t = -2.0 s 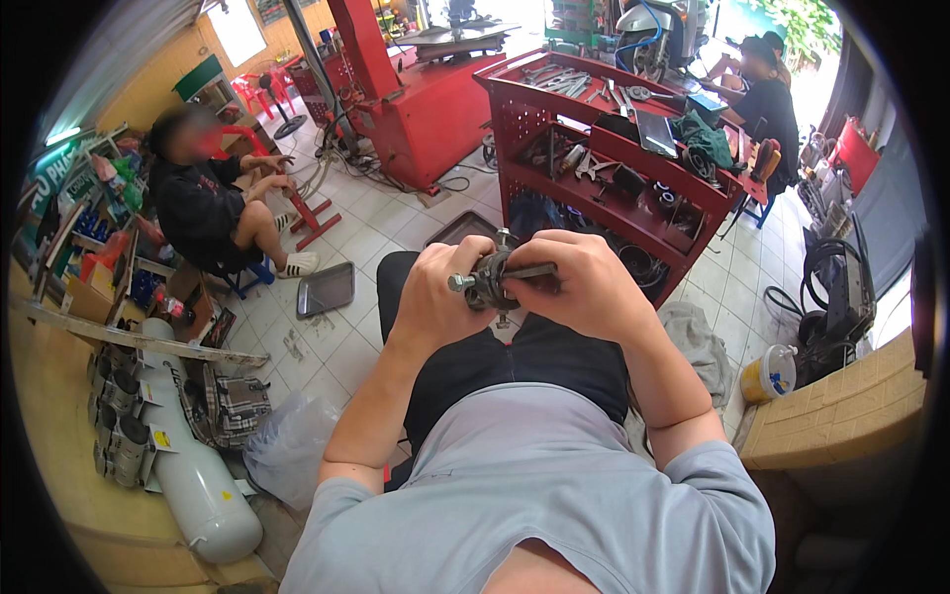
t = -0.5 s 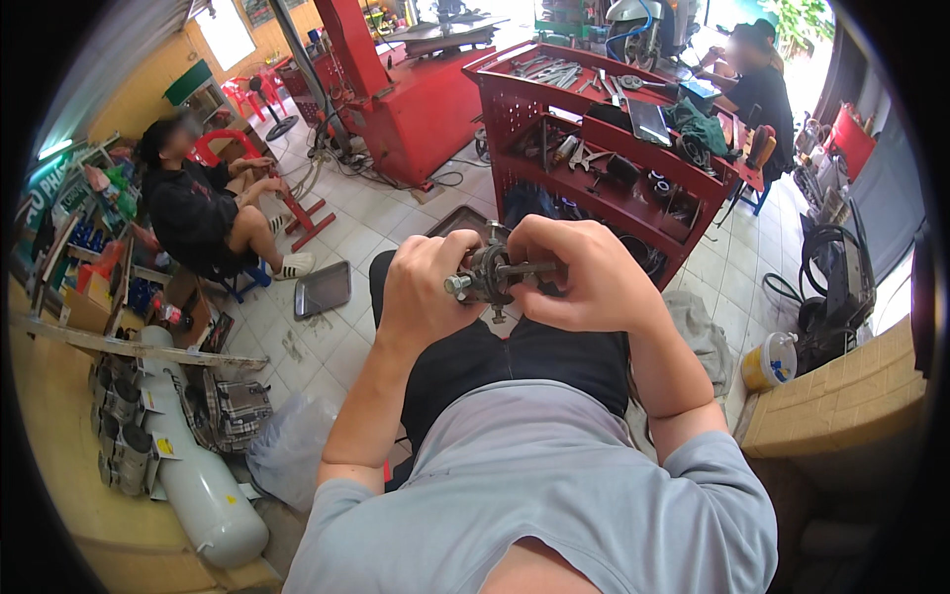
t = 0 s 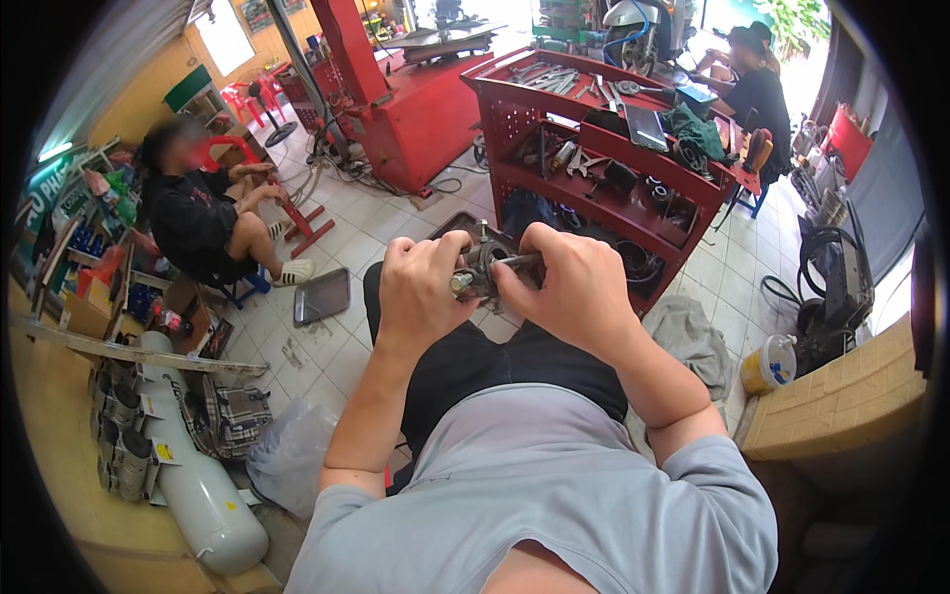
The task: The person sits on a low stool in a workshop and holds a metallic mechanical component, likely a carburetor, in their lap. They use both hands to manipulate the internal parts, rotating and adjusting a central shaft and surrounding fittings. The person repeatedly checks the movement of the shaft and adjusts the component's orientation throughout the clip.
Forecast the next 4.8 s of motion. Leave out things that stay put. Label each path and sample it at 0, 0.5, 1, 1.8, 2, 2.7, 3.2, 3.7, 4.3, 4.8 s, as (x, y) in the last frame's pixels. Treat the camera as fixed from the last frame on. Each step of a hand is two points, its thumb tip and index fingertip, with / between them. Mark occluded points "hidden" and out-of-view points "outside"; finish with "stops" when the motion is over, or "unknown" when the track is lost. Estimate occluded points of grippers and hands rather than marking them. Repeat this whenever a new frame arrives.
right hand: (504, 274)/(529, 256) (504, 274)/(526, 260) (505, 274)/(526, 260) (505, 273)/(522, 260) (507, 275)/(523, 259) (516, 269)/(501, 257) (521, 278)/(507, 262) (517, 281)/(505, 260) (529, 285)/(515, 256) (523, 303)/(511, 264)

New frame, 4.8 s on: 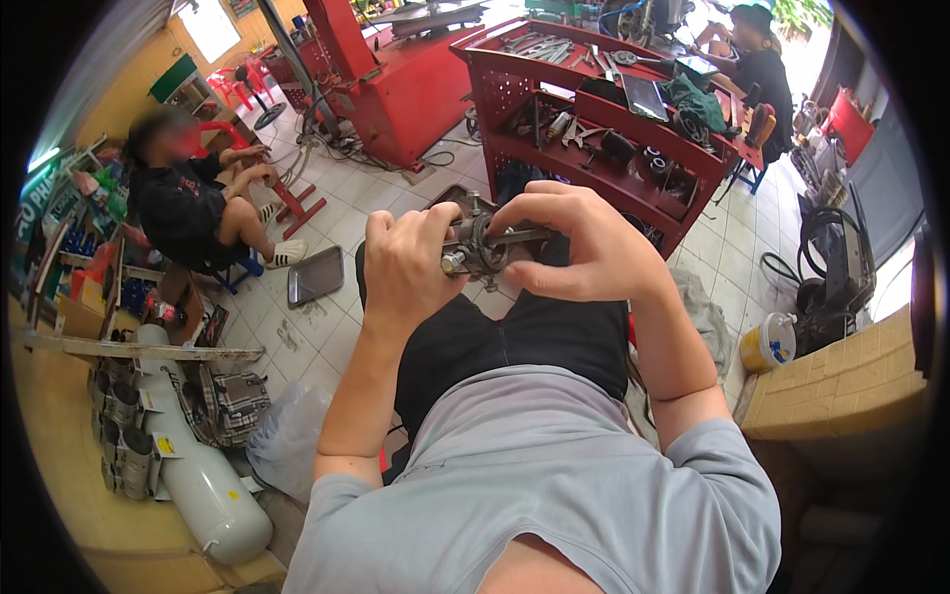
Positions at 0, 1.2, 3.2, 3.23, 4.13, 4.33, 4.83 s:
right hand: (517, 279)/(503, 237) (503, 277)/(500, 235) (505, 307)/(498, 258) (504, 293)/(500, 245) (497, 266)/(503, 230) (495, 278)/(503, 242) (493, 284)/(498, 242)

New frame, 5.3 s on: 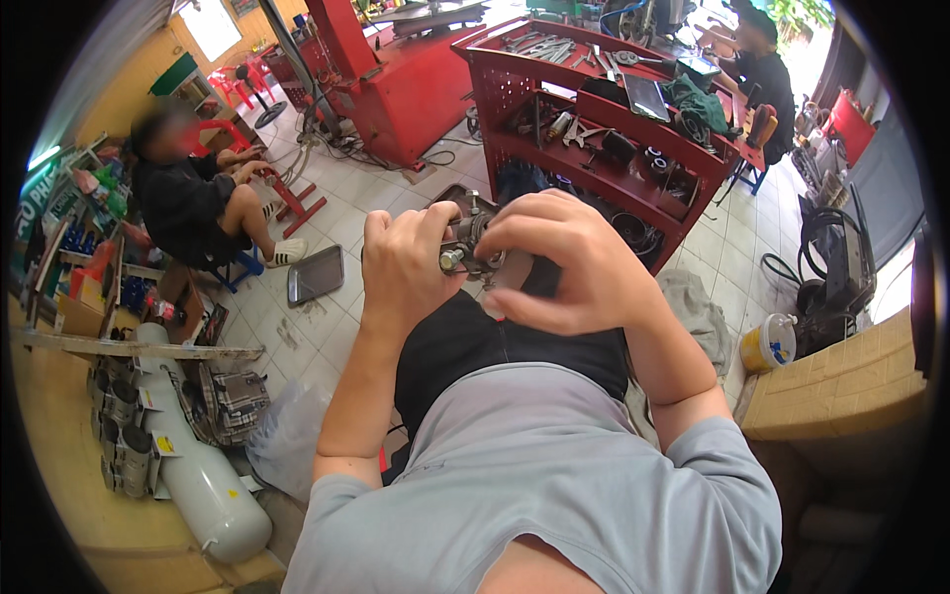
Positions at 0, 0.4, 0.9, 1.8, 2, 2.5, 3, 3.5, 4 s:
right hand: (494, 289)/(494, 247) (506, 296)/(498, 244) (508, 303)/(499, 253) (514, 308)/(499, 248) (505, 284)/(496, 223) (538, 315)/(523, 255) (518, 311)/(510, 264) (521, 285)/(513, 213) (541, 335)/(518, 269)

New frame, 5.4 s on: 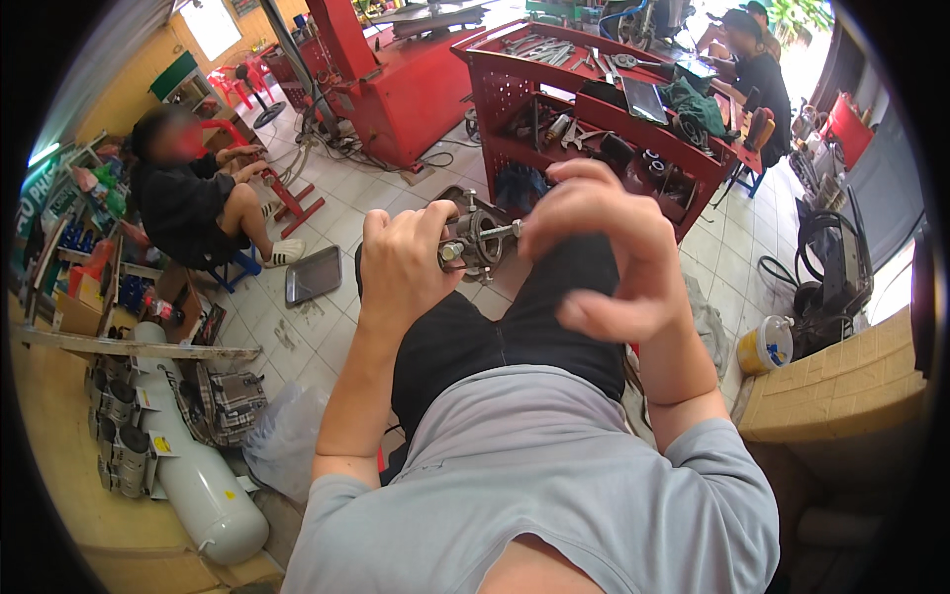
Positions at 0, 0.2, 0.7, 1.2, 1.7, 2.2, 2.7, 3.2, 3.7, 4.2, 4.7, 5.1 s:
right hand: (547, 309)/(527, 234) (517, 307)/(501, 228) (523, 286)/(515, 224) (513, 285)/(502, 219) (533, 285)/(520, 218) (522, 308)/(502, 239) (526, 289)/(510, 222) (512, 282)/(500, 215) (515, 298)/(495, 231) (508, 287)/(493, 216) (506, 257)/(506, 197) (506, 255)/(505, 200)

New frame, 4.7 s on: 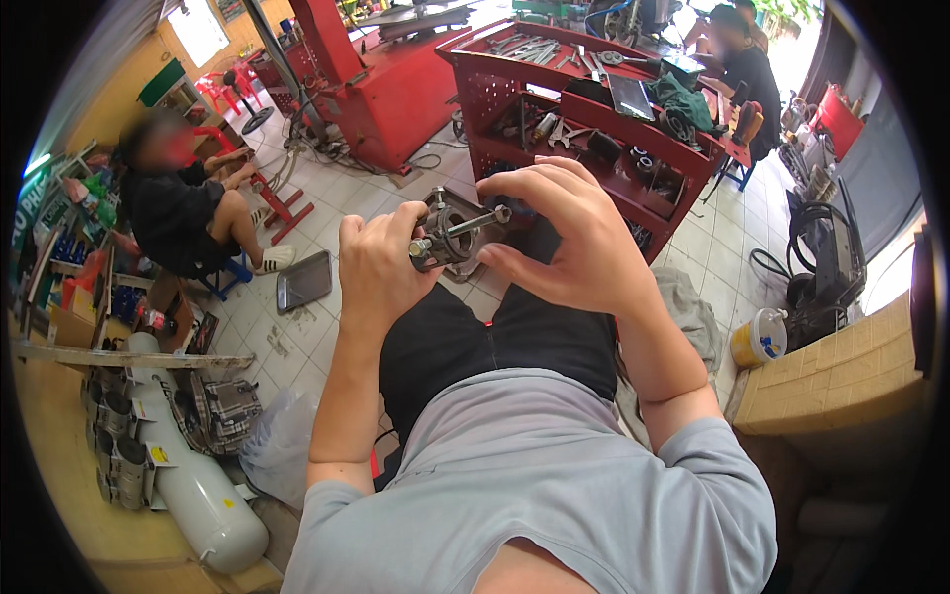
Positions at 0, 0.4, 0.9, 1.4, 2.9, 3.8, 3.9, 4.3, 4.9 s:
metal cylindrical component with protruding bolts: (447, 236) (448, 235) (446, 232) (443, 234) (442, 232) (442, 233) (442, 233) (415, 227) (425, 244)
left hand: (438, 247)/(425, 214) (439, 247)/(426, 215) (435, 246)/(424, 213) (433, 247)/(422, 213) (438, 247)/(422, 212) (442, 248)/(422, 212) (446, 245)/(422, 212) (452, 256)/(434, 221) (474, 250)/(443, 234)
right hand: (490, 259)/(488, 199) (489, 258)/(487, 202) (503, 291)/(491, 228) (505, 234)/(507, 182) (507, 221)/(496, 191) (510, 223)/(497, 197) (512, 227)/(498, 197) (527, 210)/(522, 187) (473, 227)/(493, 251)

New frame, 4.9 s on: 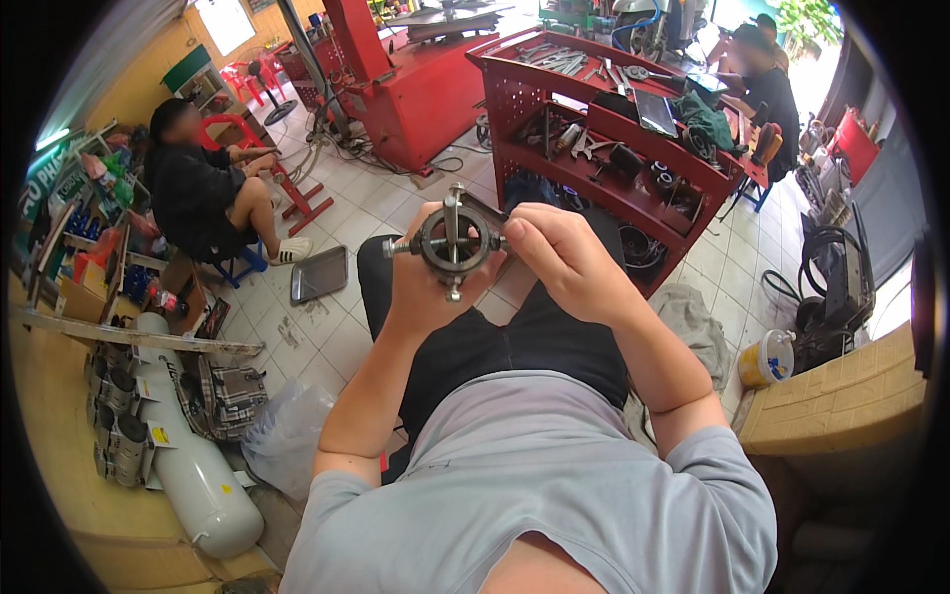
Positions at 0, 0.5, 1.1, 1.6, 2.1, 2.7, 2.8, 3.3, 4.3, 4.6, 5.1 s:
metal cylindrical component with protruding bolts: (453, 242) (453, 186) (461, 179) (464, 191) stops
left hand: (501, 251)/(472, 233) (486, 198)/(477, 195) (484, 187)/(473, 191) (480, 196)/(472, 201) stops
right hand: (505, 228)/(520, 253) (483, 181)/(493, 167) (484, 163)/(488, 176) (487, 178)/(488, 194) (488, 177)/(489, 188) (485, 177)/(486, 187) (483, 181)/(487, 191) (485, 184)/(486, 189) (489, 180)/(490, 193) stops

